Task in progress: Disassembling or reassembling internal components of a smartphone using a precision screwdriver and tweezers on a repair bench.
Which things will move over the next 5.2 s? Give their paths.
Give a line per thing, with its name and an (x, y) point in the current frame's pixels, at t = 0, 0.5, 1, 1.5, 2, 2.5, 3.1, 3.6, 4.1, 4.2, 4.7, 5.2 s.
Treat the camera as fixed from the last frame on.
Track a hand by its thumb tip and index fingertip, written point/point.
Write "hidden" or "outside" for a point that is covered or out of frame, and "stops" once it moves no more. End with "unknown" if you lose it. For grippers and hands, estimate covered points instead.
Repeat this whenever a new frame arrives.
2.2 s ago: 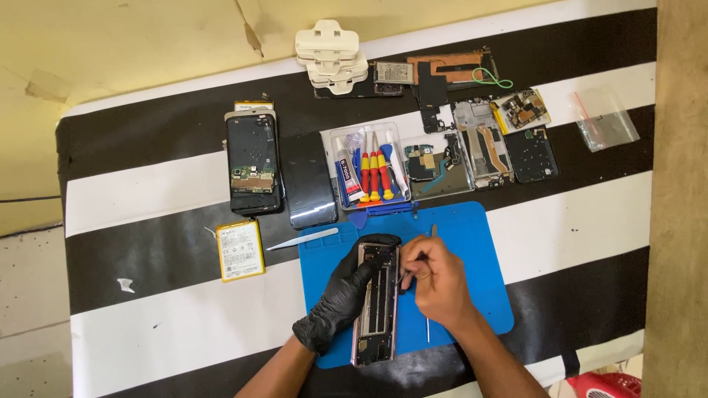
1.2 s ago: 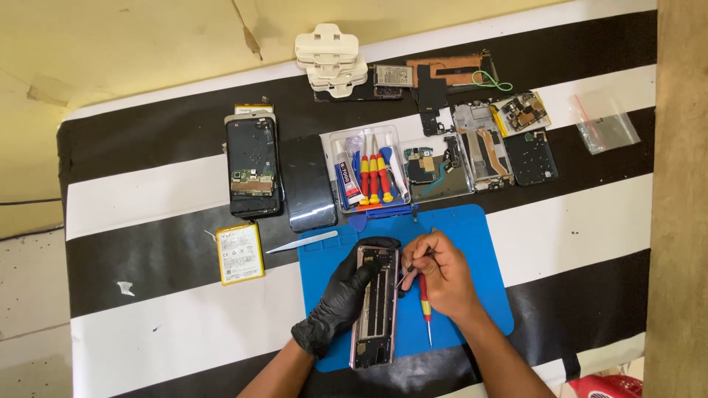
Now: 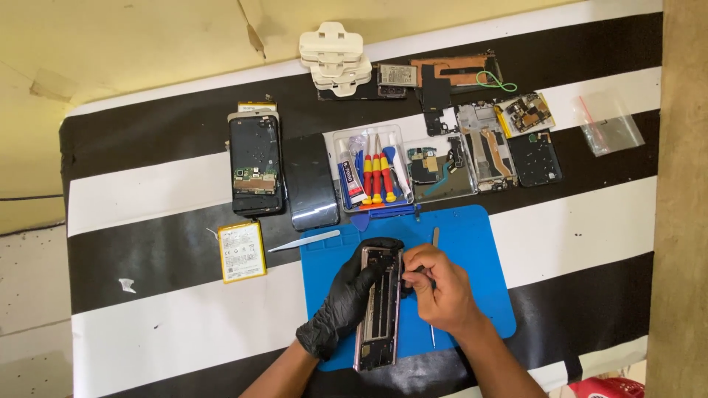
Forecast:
left hand: (378, 263)/(394, 244) (379, 263)/(394, 245) (377, 264)/(393, 245) (377, 266)/(393, 248) (374, 267)/(391, 247) (386, 256)/(381, 227) stops
right hand: (409, 271)/(411, 269) (410, 263)/(409, 273) (415, 266)/(410, 272) (421, 253)/(416, 263) (411, 263)/(408, 274) (417, 259)/(413, 273) (418, 259)/(413, 272) (419, 260)/(416, 268) (420, 255)/(416, 267) (416, 258)/(413, 272) (419, 257)/(414, 270) (419, 266)/(414, 277)

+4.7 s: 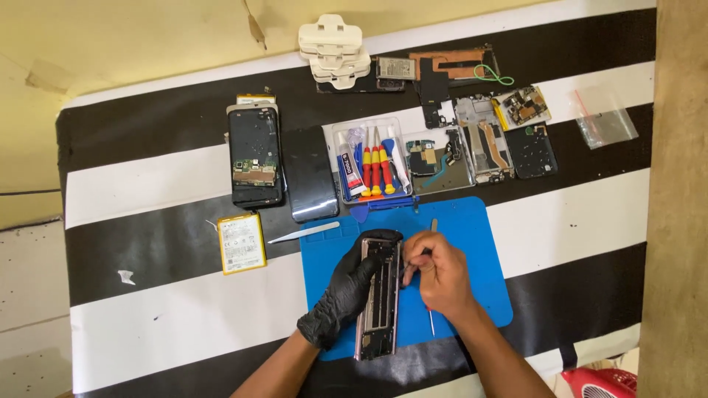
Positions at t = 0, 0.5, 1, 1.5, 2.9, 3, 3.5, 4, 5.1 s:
thin black-handled precision tool: (417, 259) (416, 266) (414, 272) (417, 263) (422, 246) (421, 247) (423, 247) (416, 259) (425, 243)
left hand: (380, 246)/(380, 220) (383, 245)/(382, 219) (379, 253)/(389, 231) (379, 256)/(394, 239) (390, 255)/(387, 227) (391, 255)/(388, 227) (398, 262)/(397, 235) stops
right hand: (419, 249)/(414, 262) (419, 258)/(414, 269) (412, 269)/(409, 275) (420, 256)/(416, 259) (428, 235)/(422, 247) (429, 235)/(423, 245) (433, 241)/(434, 243) (422, 253)/(411, 259) (421, 235)/(417, 245)

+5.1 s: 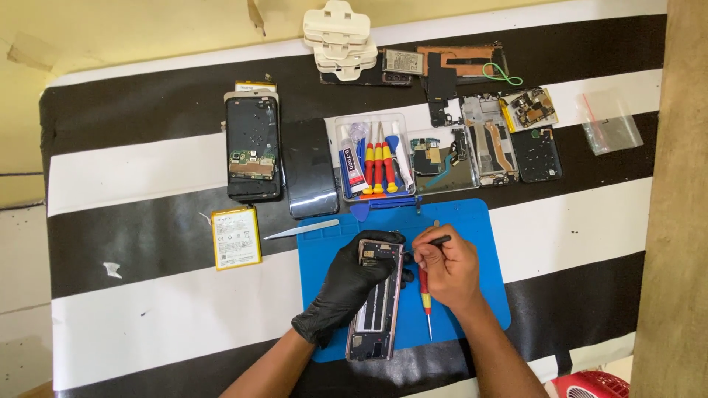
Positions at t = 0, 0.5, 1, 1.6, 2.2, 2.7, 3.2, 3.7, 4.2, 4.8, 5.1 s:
thin black-handled precision tool: (427, 245) (425, 247) (425, 256) (425, 256) (426, 263) (428, 262) (427, 257) stops
right hand: (423, 237)/(418, 247) (421, 238)/(415, 252) (423, 247)/(413, 260) (421, 250)/(416, 262) (418, 256)/(413, 266) (421, 256)/(419, 268) (424, 250)/(418, 265) (421, 250)/(415, 266) (420, 245)/(415, 258) (419, 249)/(415, 264) (417, 248)/(414, 265)

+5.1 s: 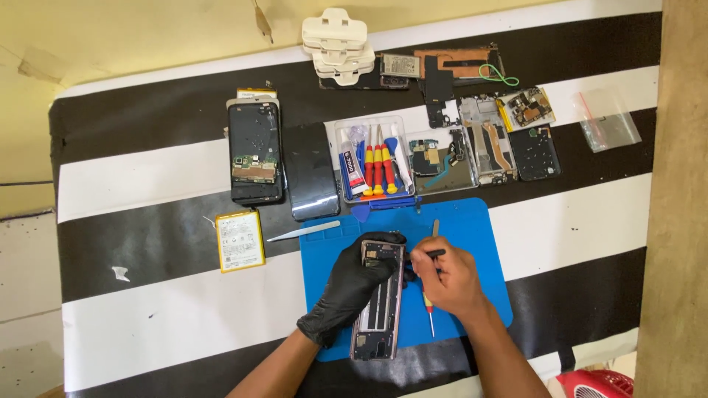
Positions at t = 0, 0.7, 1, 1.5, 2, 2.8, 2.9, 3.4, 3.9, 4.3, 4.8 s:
thin black-handled precision tool: (427, 254) (420, 262) (420, 265) (415, 267) (420, 256) (408, 279) (409, 278) (402, 304) (388, 319) (392, 315) (390, 336)
right hand: (418, 247)/(415, 264) (409, 256)/(412, 274) (408, 259)/(412, 278) (405, 266)/(410, 283) (408, 256)/(410, 273) (396, 278)/(406, 297) (396, 282)/(406, 298) (392, 312)/(397, 317) (380, 329)/(389, 335) (382, 328)/(390, 333) (382, 338)/(388, 344)

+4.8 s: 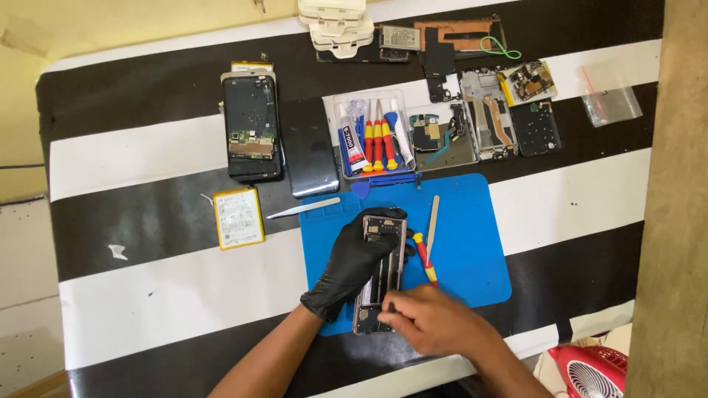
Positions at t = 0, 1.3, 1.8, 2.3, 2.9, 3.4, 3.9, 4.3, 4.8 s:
thin black-handled precision tool: (391, 310) (414, 280) (409, 282) (417, 278) (420, 258) (402, 304) (408, 290) (415, 233) (422, 221)
right hand: (384, 311)/(389, 317) (404, 284)/(403, 293) (398, 285)/(400, 291) (406, 285)/(405, 293) (410, 255)/(407, 272) (392, 310)/(391, 312) (397, 295)/(397, 298) (405, 232)/(406, 245) (413, 216)/(408, 228)

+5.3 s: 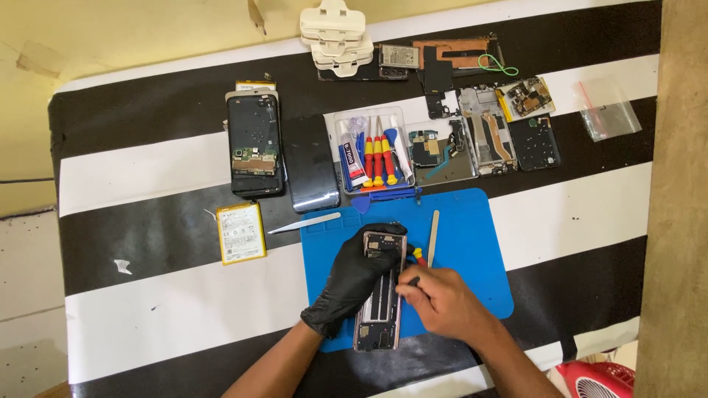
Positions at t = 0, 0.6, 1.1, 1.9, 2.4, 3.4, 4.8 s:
thin black-handled precision tool: (410, 284) (403, 336) (410, 256) (417, 240) (392, 332) (438, 267) (440, 240)
steel tweezers: (433, 239) (433, 239) (433, 239) (433, 239) (433, 239) (433, 239) (457, 237)
right hand: (399, 292)/(400, 293) (392, 341)/(392, 340) (402, 260)/(402, 270) (407, 237)/(405, 250) (388, 340)/(389, 345) (436, 267)/(427, 272) (448, 245)/(464, 243)

